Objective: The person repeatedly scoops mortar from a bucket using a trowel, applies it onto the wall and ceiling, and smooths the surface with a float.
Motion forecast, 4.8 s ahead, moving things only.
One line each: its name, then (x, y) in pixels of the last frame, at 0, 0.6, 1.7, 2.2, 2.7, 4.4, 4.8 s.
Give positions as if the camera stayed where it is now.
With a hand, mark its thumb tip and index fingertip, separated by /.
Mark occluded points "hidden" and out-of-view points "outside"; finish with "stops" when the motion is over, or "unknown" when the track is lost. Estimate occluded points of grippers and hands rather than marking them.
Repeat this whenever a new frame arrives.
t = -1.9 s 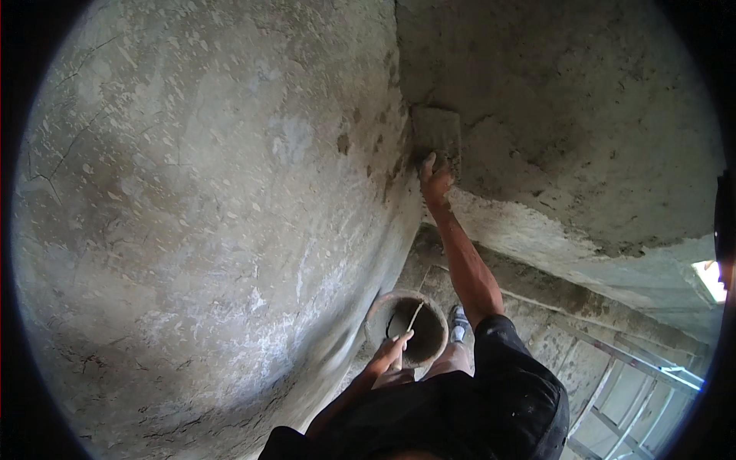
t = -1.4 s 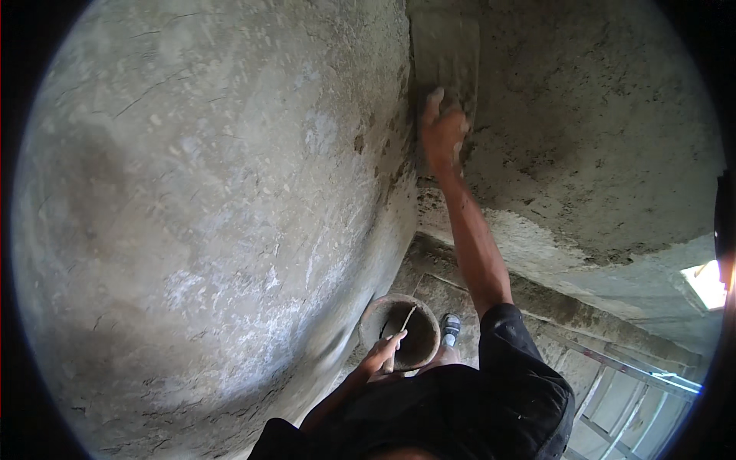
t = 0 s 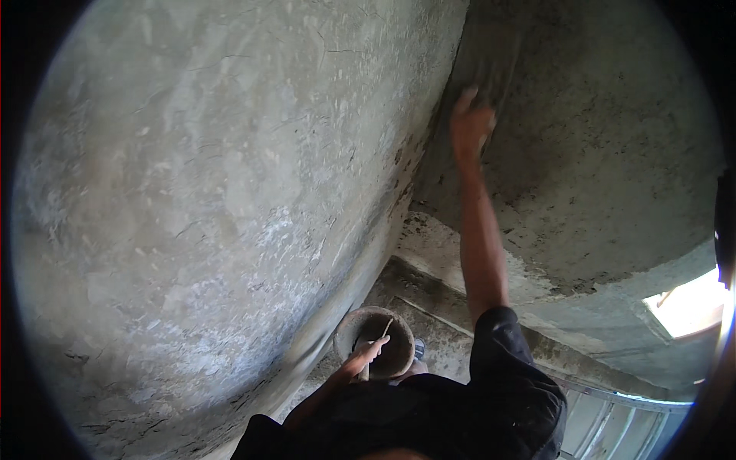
rectangular plastering float: (483, 83) (483, 109) (513, 32) (522, 31) outside (510, 4) hidden
left hand: (386, 336)/(377, 352) (387, 338)/(379, 353) (391, 333)/(380, 347) (393, 333)/(382, 349) (389, 337)/(381, 353) (402, 323)/(390, 339) (397, 326)/(387, 343)
right hand: (465, 86)/(471, 105) (464, 108)/(476, 119) (501, 29)/(514, 50) (507, 23)/(522, 43) unknown

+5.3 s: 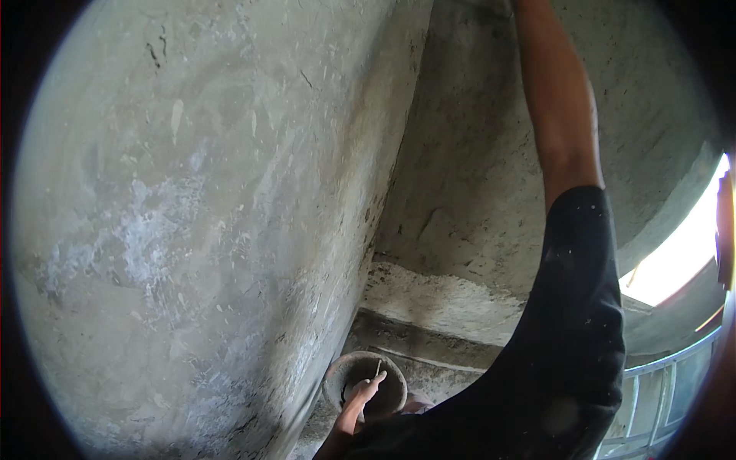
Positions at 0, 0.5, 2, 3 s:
right hand: outside (471, 1)/outside (443, 70)/(453, 74) unknown

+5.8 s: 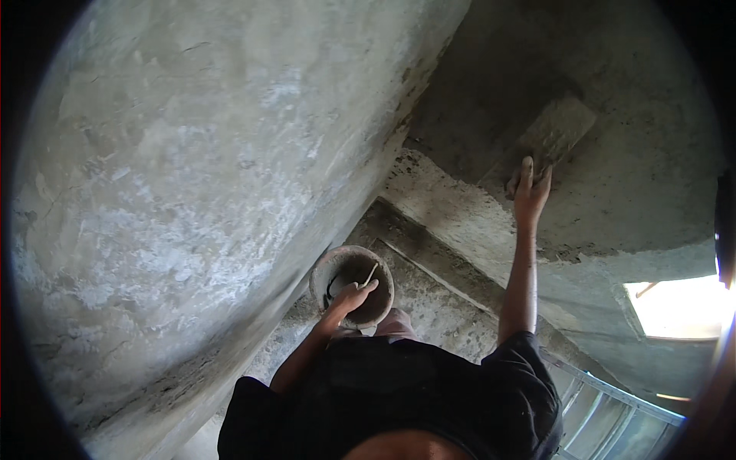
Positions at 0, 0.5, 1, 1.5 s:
rectangular plastering float: (538, 146) (467, 212) (578, 173) (578, 93)
round mortar bucket: (352, 286) (379, 276) (392, 284) (380, 301)
left hand: (375, 282)/(361, 292) (382, 271)/(367, 280) (393, 274)/(386, 289) (386, 301)/(379, 310)
right hand: (521, 157)/(523, 156) (463, 229)/(475, 221) (570, 194)/(572, 187) (570, 110)/(584, 109)

